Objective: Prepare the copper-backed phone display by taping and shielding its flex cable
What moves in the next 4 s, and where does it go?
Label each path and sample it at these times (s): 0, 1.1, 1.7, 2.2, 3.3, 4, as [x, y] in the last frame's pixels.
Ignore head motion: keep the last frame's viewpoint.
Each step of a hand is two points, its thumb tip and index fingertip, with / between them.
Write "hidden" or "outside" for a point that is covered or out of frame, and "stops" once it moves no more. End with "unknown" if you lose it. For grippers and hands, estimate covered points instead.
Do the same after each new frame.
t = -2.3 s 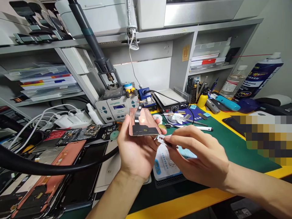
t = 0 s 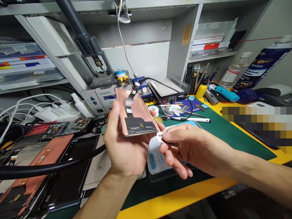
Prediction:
double-edge razor blade: [161, 138] [166, 139] [166, 142] stops
left hand: [119, 103]/[146, 100] [122, 105]/[144, 97] [122, 105]/[142, 98] [124, 105]/[140, 100] [125, 105]/[141, 100] [124, 105]/[145, 103]

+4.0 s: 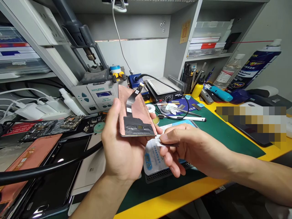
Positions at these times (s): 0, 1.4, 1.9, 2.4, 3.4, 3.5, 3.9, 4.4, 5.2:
copper-backed phone display with flex cable: [135, 113] [134, 113] [134, 112] [134, 112] [132, 101] [130, 101] [128, 108] stops
double-edge razor blade: [162, 142] [159, 145] [159, 146] [159, 145] [159, 139] [158, 139] [154, 144] [155, 146] [154, 143]
left hand: [118, 102]/[142, 100] [118, 103]/[140, 95] [118, 103]/[142, 99] [119, 103]/[146, 104] [114, 97]/[146, 90] [108, 94]/[145, 88] [109, 92]/[143, 92] [110, 92]/[143, 93] [108, 92]/[143, 94]
right hand: [162, 138]/[163, 156] [158, 145]/[161, 160] [158, 145]/[161, 162] [159, 144]/[161, 162] [154, 138]/[162, 160] [154, 138]/[162, 160] [151, 144]/[160, 165] [153, 143]/[157, 162] [152, 142]/[159, 150]

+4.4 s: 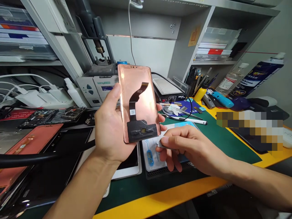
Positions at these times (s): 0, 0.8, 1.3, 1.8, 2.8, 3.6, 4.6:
double-edge razor blade: [161, 142] [159, 139] [160, 138] [159, 138] [160, 137] stops
right hand: [159, 139]/[162, 157] [158, 138]/[164, 146] [158, 138]/[166, 147] [158, 140]/[165, 145] stops

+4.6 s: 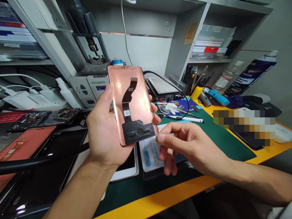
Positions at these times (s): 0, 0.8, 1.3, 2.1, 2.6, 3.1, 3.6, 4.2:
copper-backed phone display with flex cable: [132, 105] [135, 113] stops
left hand: [115, 86]/[150, 86] [127, 98]/[146, 95] [132, 102]/[149, 100] [133, 105]/[148, 100] [133, 106]/[148, 101] [132, 104]/[147, 100] [130, 102]/[144, 98] [129, 101]/[144, 99]
right hand: [156, 139]/[162, 144] [161, 133]/[166, 146] [164, 135]/[167, 150] [165, 135]/[164, 150] [165, 134]/[165, 152] [165, 135]/[169, 156] stops

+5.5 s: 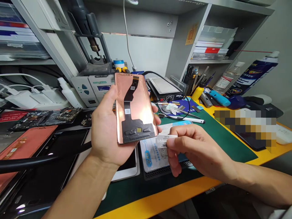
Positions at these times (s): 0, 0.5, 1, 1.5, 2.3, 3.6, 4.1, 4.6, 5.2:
copper-backed phone display with flex cable: [135, 108] [135, 107] [136, 109] [137, 113] [138, 114] [147, 112] [145, 109] [145, 109] [141, 111]
double-edge razor blade: [165, 141] [166, 143] [166, 142] [166, 141] [164, 141] [151, 166] [152, 164] [152, 164] [154, 159]
left hand: [120, 89]/[152, 87] [118, 88]/[155, 87] [124, 89]/[154, 88] [130, 96]/[151, 90] [132, 97]/[151, 93] [123, 96]/[153, 92] [119, 94]/[162, 90] [119, 94]/[158, 92] [116, 99]/[156, 93]
right hand: [165, 141]/[176, 158] [162, 143]/[172, 158] [162, 139]/[173, 158] [163, 138]/[173, 157] [164, 138]/[171, 158] [151, 162]/[157, 190] [151, 161]/[157, 188] [152, 160]/[158, 189] [155, 154]/[158, 182]

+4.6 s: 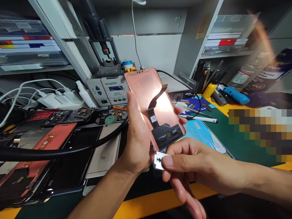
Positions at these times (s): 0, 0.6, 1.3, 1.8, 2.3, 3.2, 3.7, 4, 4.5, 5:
copper-backed phone display with flex cable: [154, 108] [151, 110] [146, 109] [145, 112] [144, 111] [148, 110] [148, 109] [148, 109] [148, 109] [145, 103]
double-edge razor blade: [162, 161] [163, 157] [165, 152] [165, 150] [165, 150] [165, 153] [165, 153] [165, 153] [165, 153] [173, 161]
left hand: [129, 94]/[167, 91] [127, 99]/[165, 92] [127, 98]/[161, 97] [125, 98]/[160, 104] [127, 97]/[155, 102] [128, 96]/[160, 97] [129, 97]/[162, 96] [129, 96]/[162, 96] [129, 96]/[161, 95] [127, 85]/[161, 89]
right hand: [161, 157]/[168, 185] [165, 152]/[168, 179] [166, 149]/[169, 172] [165, 146]/[164, 168] [166, 149]/[167, 173] [166, 149]/[168, 173] [165, 150]/[167, 176] [164, 151]/[167, 175] [164, 150]/[167, 176] [175, 155]/[181, 188]

